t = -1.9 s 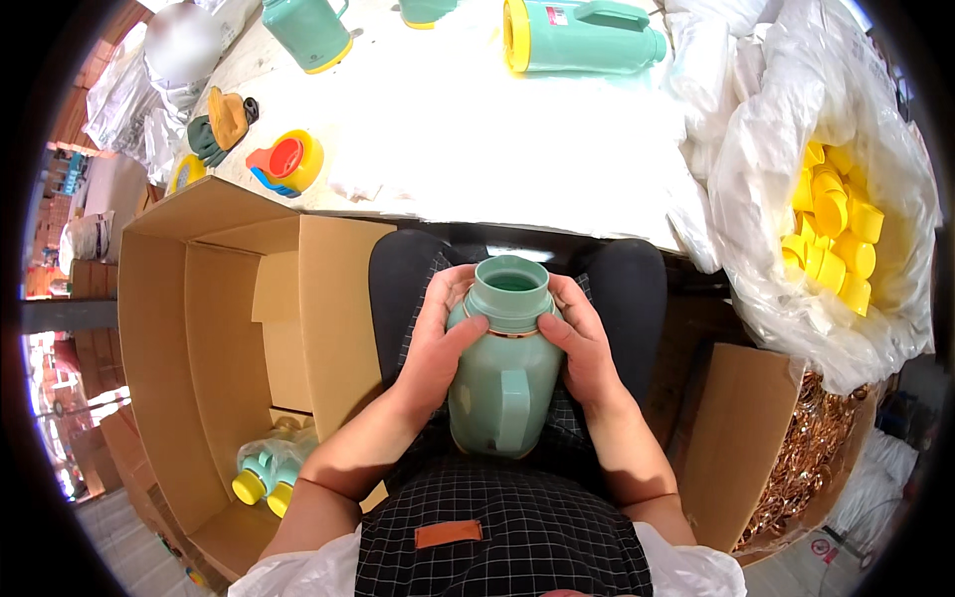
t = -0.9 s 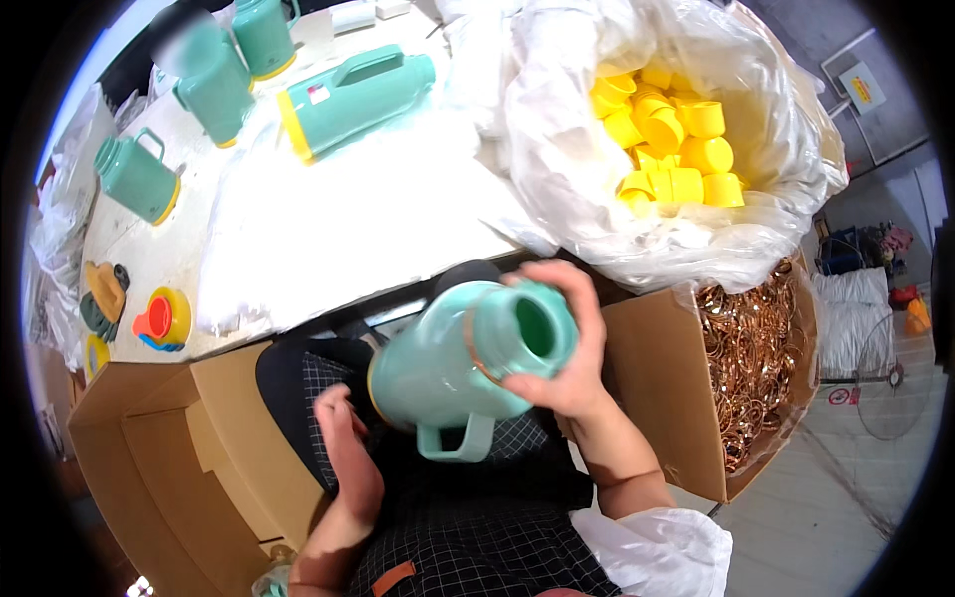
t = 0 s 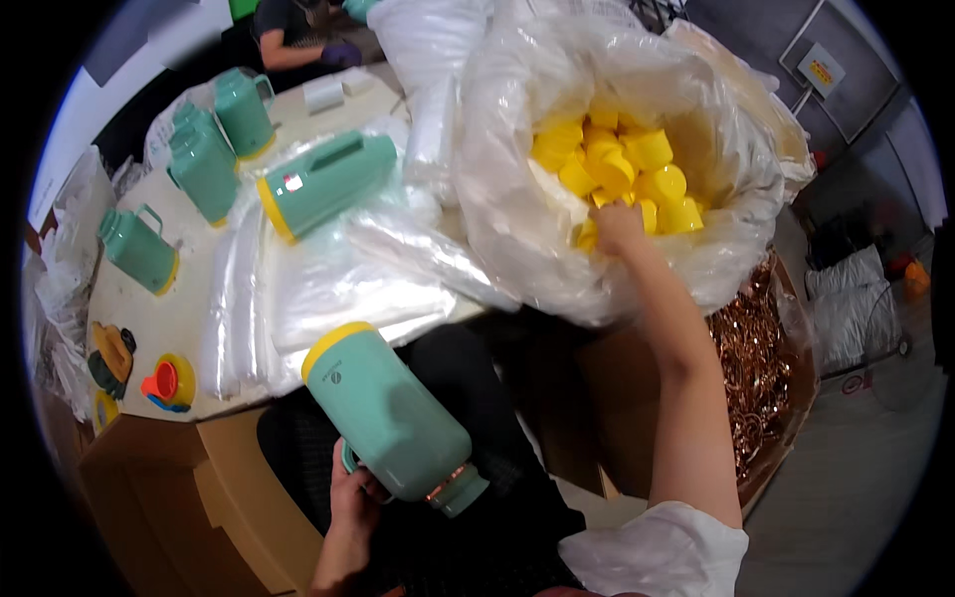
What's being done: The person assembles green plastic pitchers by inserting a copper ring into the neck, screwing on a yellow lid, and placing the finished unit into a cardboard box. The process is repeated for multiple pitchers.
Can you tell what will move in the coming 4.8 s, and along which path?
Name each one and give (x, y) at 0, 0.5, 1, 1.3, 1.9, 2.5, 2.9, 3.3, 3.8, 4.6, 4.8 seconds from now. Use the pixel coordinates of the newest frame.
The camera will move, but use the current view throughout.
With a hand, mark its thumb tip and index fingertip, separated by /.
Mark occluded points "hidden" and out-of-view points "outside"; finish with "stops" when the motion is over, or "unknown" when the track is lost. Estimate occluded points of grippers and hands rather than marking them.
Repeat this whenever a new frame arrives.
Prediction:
green pitcher with yellow base: (391, 415) (333, 404) (409, 453) (426, 461) (423, 455) (418, 453) (414, 448) (386, 440) (248, 572) (312, 594) (344, 593)
yellow lid: (609, 221) (547, 203) (421, 425) (370, 515) hidden hidden (370, 517) (314, 585) outside outside outside
copper ring: (449, 484) (396, 461) hidden hidden hidden hidden hidden hidden outside hidden hidden
clear plastic bag: hidden hidden hidden hidden (364, 322) (402, 329) (431, 352) (380, 394) (239, 563) (308, 581) (332, 574)
left hand: (374, 475)/(356, 435) (334, 464)/(312, 431) (347, 493)/(345, 457) (358, 445)/(374, 447) (390, 359)/(383, 345) (401, 364)/(398, 351) (366, 374)/(362, 356) (360, 511)/(334, 482) (237, 596)/(233, 586) outside (314, 593)/(314, 594)
right hand: (608, 230)/(603, 218) (582, 199)/(578, 167) (456, 378)/(441, 373) (438, 408)/(420, 400) (421, 410)/(408, 395) (415, 375)/(414, 350) (509, 337)/(505, 346) (433, 509)/(423, 474) (362, 581)/(338, 575) (391, 507)/(379, 501) (394, 506)/(382, 500)

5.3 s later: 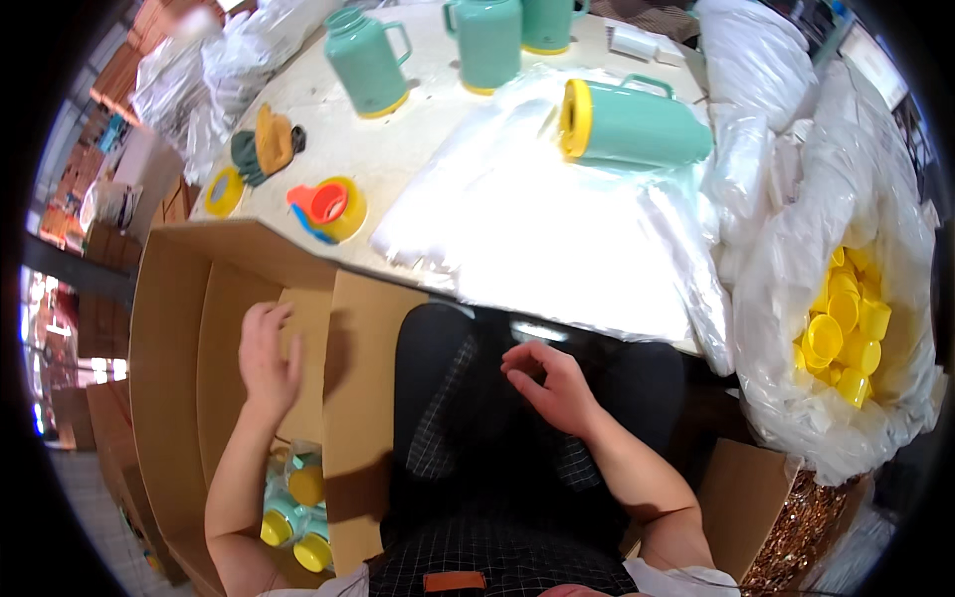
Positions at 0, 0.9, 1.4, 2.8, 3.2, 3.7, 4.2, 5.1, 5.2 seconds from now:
green pitcher with yellow base: (633, 125) (461, 328) (453, 440) (536, 462) (541, 458) (538, 462) (541, 466) (639, 473) (713, 466)
copper ring: hidden hidden hidden (591, 399) (570, 392) (551, 423) (548, 438) (621, 451) (699, 446)
left hand: (296, 335)/(289, 306) (482, 452)/(485, 441) (336, 324)/(386, 291) (543, 377)/(555, 320) (561, 399)/(572, 347) (541, 419)/(538, 361) (525, 421)/(525, 369) (507, 369)/(511, 345) (486, 394)/(498, 382)
right hand: (510, 378)/(508, 362) (507, 365)/(501, 335) (528, 495)/(467, 428) (562, 433)/(593, 426) (578, 405)/(599, 401) (584, 425)/(599, 416) (589, 424)/(593, 393) (632, 445)/(662, 361) (694, 484)/(762, 419)

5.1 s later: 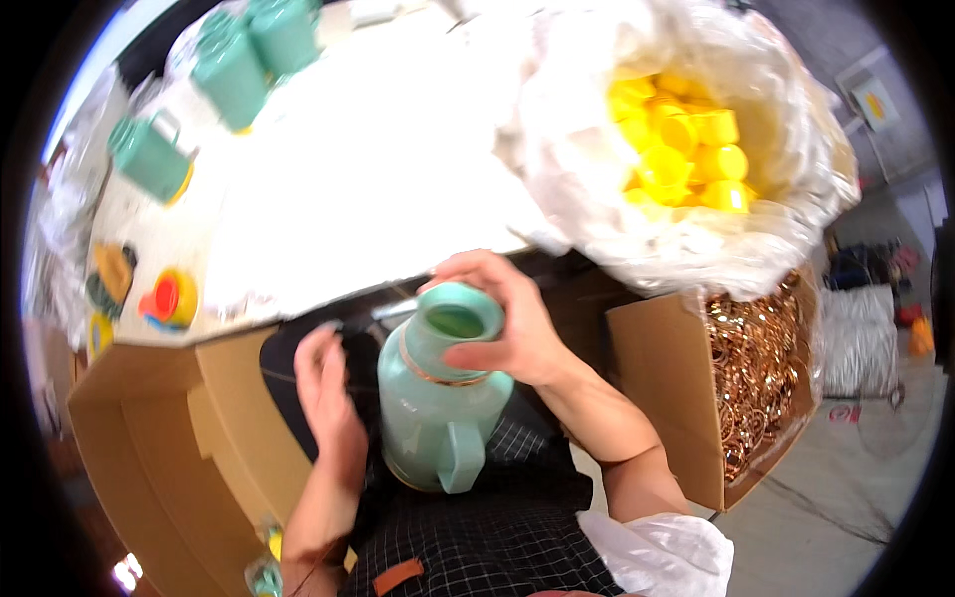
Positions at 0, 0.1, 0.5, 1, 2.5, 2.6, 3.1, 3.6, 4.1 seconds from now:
green pitcher with yellow base: (443, 391) (476, 355) (432, 351) (354, 316) (427, 377) (426, 366) (389, 368) (364, 345) (190, 506)
yellow lid: hidden (681, 178) (673, 176) (545, 379) (369, 443) (370, 445) (360, 464) (367, 458) (261, 570)
copper ring: (440, 376) (492, 337) (471, 434) (410, 370) hidden hidden hidden hidden hidden
clear plastic bag: hidden hidden hidden hidden (448, 248) (441, 241) (411, 327) (388, 319) (193, 473)
left hand: (332, 352)/(331, 329) (334, 382)/(344, 366) (409, 417)/(393, 371) (351, 374)/(338, 348) (440, 288)/(431, 281) (392, 256)/(391, 252) (361, 395)/(331, 343) (359, 401)/(324, 365) (205, 535)/(183, 522)
right hand: (444, 366)/(438, 274) (517, 377)/(559, 277) (643, 213)/(651, 190) (558, 359)/(543, 293) (442, 301)/(437, 281) (477, 262)/(482, 249) (463, 411)/(468, 403) (424, 418)/(416, 398) (310, 534)/(283, 487)

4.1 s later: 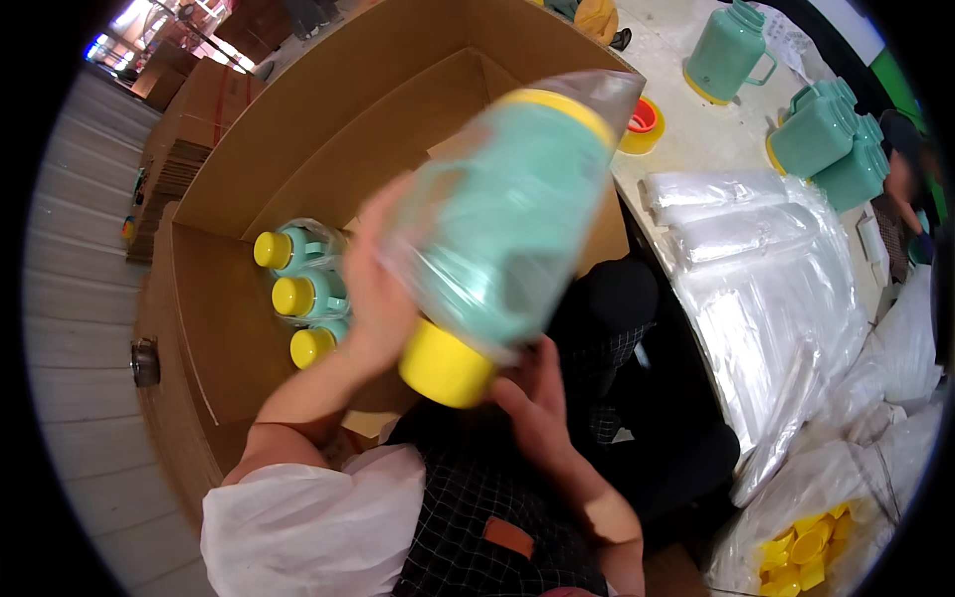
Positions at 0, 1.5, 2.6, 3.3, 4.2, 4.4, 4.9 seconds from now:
green pitcher with yellow base: (500, 231) hidden hidden hidden (453, 263) stops
green pitcher with yellow base: (813, 133) (809, 145) (620, 416) (610, 401) (608, 425) stops
yellow lid: (448, 363) hidden hidden hidden (428, 269) stops
copper ring: hidden hidden hidden outside (659, 418) (658, 416) (651, 412)
clear plastic bag: (510, 209) hidden hidden hidden (499, 278) stops
left hand: (419, 229)/(419, 187) (829, 138)/(823, 112) (707, 408)/(707, 380) (692, 379)/(700, 362) (678, 400)/(701, 377) (665, 401)/(691, 371) (654, 393)/(679, 370)
right hand: (487, 385)/(513, 325) (651, 352)/(661, 339) (652, 514)/(669, 501) outside (690, 422)/(703, 402) (674, 427)/(690, 406) (676, 422)/(681, 409)

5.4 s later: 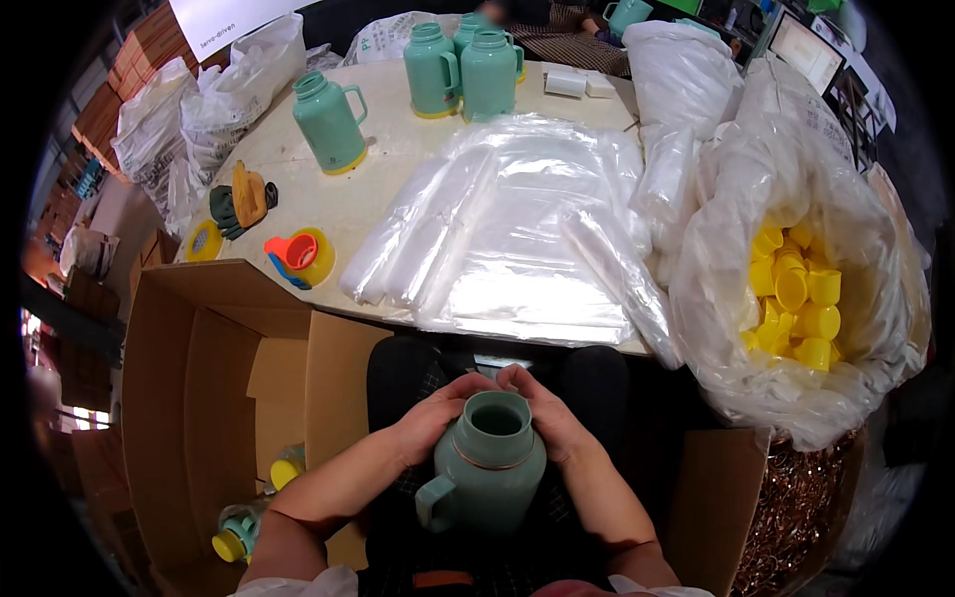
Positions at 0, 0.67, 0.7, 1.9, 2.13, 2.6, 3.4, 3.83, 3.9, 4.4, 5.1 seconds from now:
green pitcher with yellow base: (486, 466) (580, 415) (582, 420) (464, 371) (543, 451) stops
yellow lid: hidden hidden hidden (500, 485) (489, 486) (461, 488) stops
copper ring: (494, 460) (565, 419) (575, 424) (498, 467) hidden hidden hidden hidden hidden hidden hidden
clear plastic bag: hidden hidden hidden hidden hidden (540, 272) (554, 263) (579, 298) (580, 298) (584, 296) (602, 306)
left hand: (478, 404)/(496, 393) (438, 388)/(457, 392) (440, 395)/(466, 406) (427, 421)/(426, 375) (475, 470)/(499, 437) (558, 321)/(554, 314) (544, 277)/(544, 287) (565, 337)/(571, 347) (564, 337)/(570, 349) (563, 350)/(570, 363) (573, 366)/(576, 375)
right hand: (501, 399)/(499, 385) (578, 448)/(631, 372) (582, 467)/(639, 395) (535, 499)/(567, 443) (661, 411)/(657, 363) (587, 424)/(578, 390) (576, 377)/(577, 380) (585, 374)/(584, 375) (588, 373)/(586, 376) (590, 376)/(588, 376) (581, 383)/(587, 376)

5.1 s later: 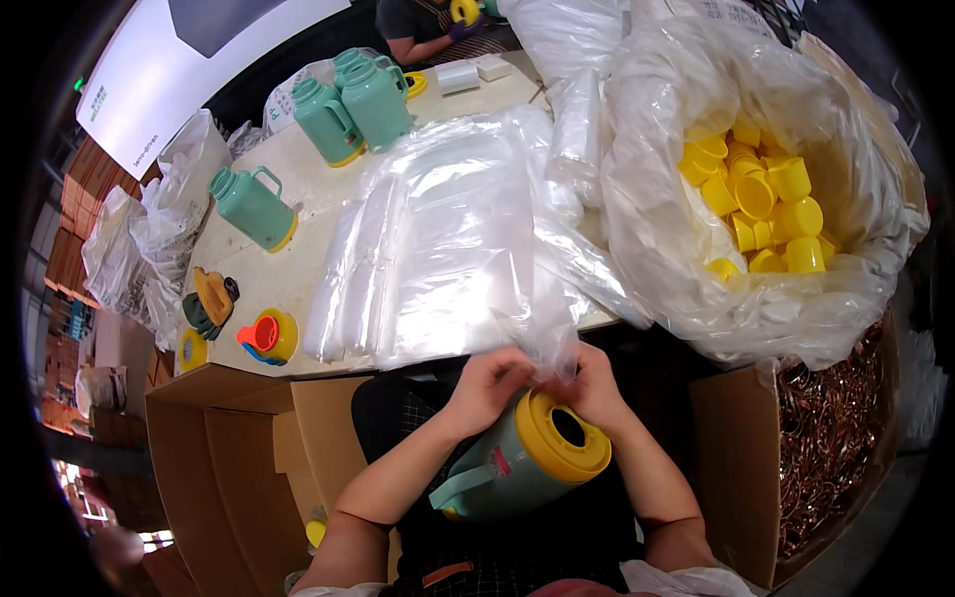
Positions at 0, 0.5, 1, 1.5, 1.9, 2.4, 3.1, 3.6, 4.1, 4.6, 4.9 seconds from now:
green pitcher with yellow base: (525, 457) (525, 457) (474, 424) (419, 413) (266, 489) (335, 480) (300, 467) (300, 467) (300, 467) hidden hidden
green pitcher with yellow base: (375, 101) (375, 101) (375, 101) (375, 101) (375, 101) (375, 101) (375, 101) (384, 104) (321, 183) (464, 453) (456, 459)
yellow lid: (451, 512) (451, 512) (453, 510) (456, 508) (341, 531) (329, 494) (299, 485) stops
clear plastic bag: (530, 296) (561, 343) (473, 373) (379, 395) (247, 482) (330, 465) hidden hidden hidden hidden hidden
left hand: (523, 364)/(530, 372) (497, 362)/(490, 350) (431, 468)/(415, 441) (384, 493)/(353, 470) (271, 544)/(257, 531) (320, 495)/(320, 496) (255, 338)/(232, 303) (367, 84)/(342, 69) (226, 180)/(225, 196) (417, 406)/(435, 378) (408, 400)/(432, 377)
right hand: (538, 378)/(544, 369) (640, 362)/(633, 371) (524, 462)/(525, 458) (466, 505)/(455, 456) (323, 540)/(308, 472) (392, 528)/(374, 501) (403, 412)/(398, 396) (397, 420)/(390, 402) (499, 272)/(505, 258) (480, 460)/(500, 414) (651, 454)/(654, 445)

